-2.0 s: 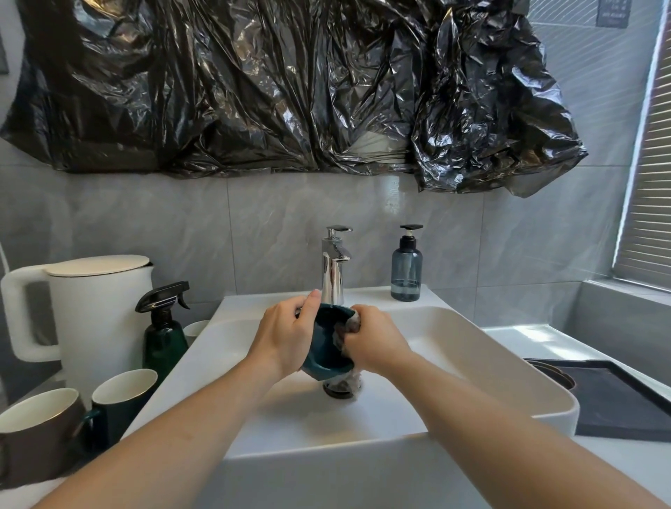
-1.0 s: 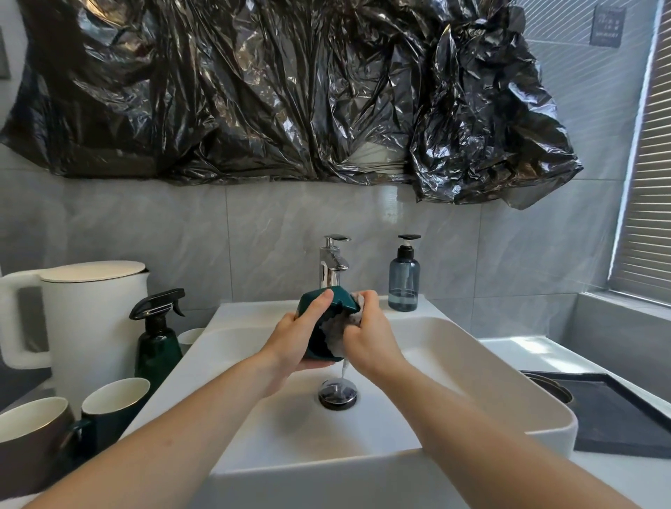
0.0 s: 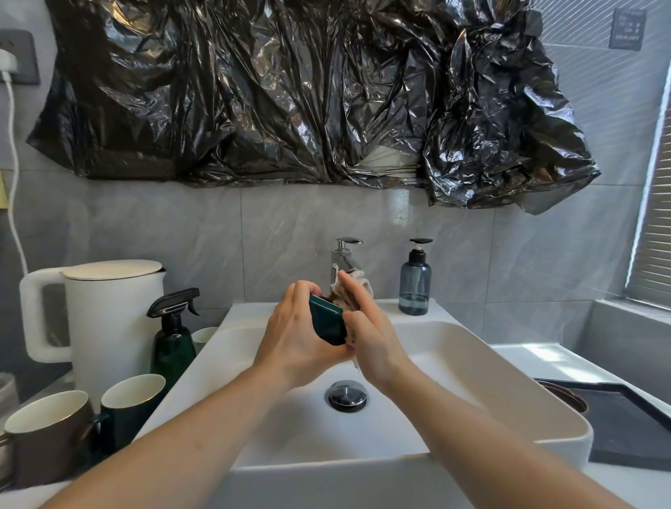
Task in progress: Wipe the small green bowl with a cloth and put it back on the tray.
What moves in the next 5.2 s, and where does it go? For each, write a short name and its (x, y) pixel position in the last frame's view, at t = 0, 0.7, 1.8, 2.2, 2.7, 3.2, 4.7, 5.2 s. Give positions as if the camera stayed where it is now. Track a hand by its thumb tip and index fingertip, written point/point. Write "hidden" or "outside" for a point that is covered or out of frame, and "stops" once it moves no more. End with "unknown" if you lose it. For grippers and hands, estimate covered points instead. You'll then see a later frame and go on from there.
small dark green faceted bowl: (327, 319) (340, 332) (321, 302) (325, 316) (315, 321) (315, 312) (339, 337) (323, 331)
grey dotted cloth: (349, 293) (348, 307) (336, 334) (351, 335) (337, 336) (327, 338) (365, 324) (347, 346)
left hand: (361, 344)/(322, 298) (359, 367)/(338, 308) (299, 272)/(338, 297) (333, 302)/(324, 302) (310, 328)/(325, 325) (321, 330)/(337, 343) (318, 352)/(328, 364) (305, 325)/(307, 341)
right hand: (343, 316)/(337, 275) (361, 317)/(346, 281) (338, 296)/(328, 286) (355, 289)/(339, 294) (343, 296)/(331, 298) (322, 314)/(338, 275) (358, 291)/(334, 301) (344, 299)/(326, 299)

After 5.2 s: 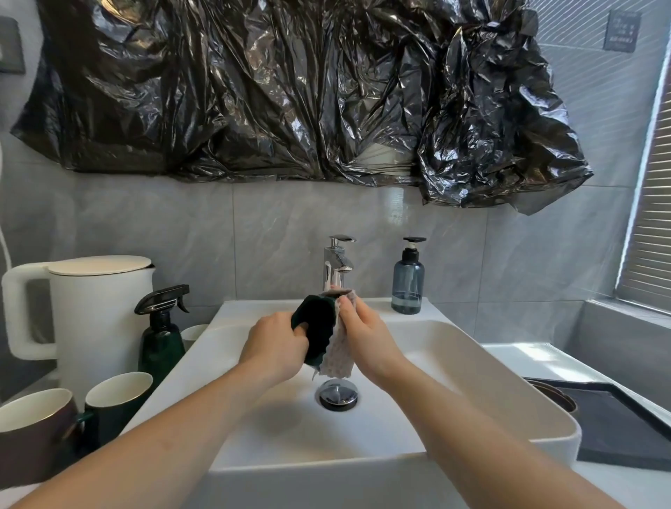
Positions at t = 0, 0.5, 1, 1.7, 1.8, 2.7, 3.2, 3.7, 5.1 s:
small dark green faceted bowl: (315, 330) (319, 337) (304, 334) (320, 337) (323, 338) (335, 350) (330, 350) (302, 346) (410, 344)
grey dotted cloth: (338, 344) (344, 346) (329, 365) (369, 392) (372, 395) (418, 342) (409, 354) (387, 393) (277, 325)
left hand: (297, 323)/(298, 339) (298, 323)/(296, 337) (275, 336)/(274, 344) (295, 317)/(292, 331) (295, 316)/(293, 330) (301, 328)/(300, 343) (298, 329)/(296, 343) (272, 321)/(269, 333) (371, 301)/(350, 350)
right hand: (336, 297)/(317, 297) (340, 298)/(328, 322) (329, 313)/(334, 344) (347, 298)/(355, 346) (352, 300)/(358, 346) (410, 285)/(407, 311) (408, 325)/(403, 337) (396, 373)/(393, 372) (441, 325)/(427, 337)

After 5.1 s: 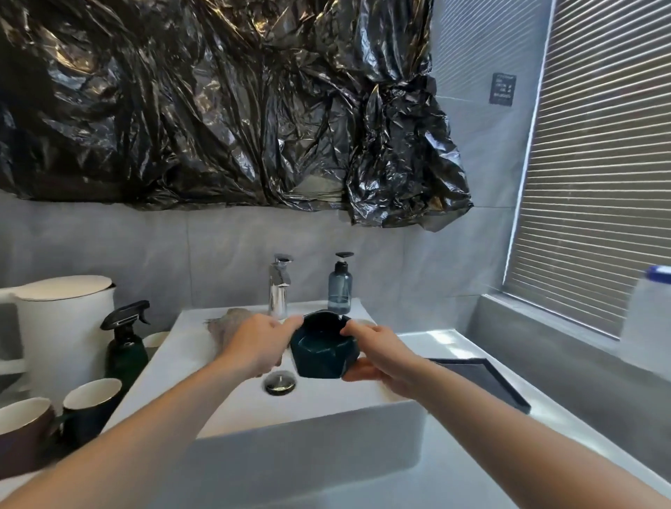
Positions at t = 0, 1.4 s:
small dark green faceted bowl: (323, 345) (479, 376)
left hand: (297, 316)/(282, 352) (327, 383)/(319, 400)
right hand: (343, 331)/(336, 339) (494, 370)/(496, 375)

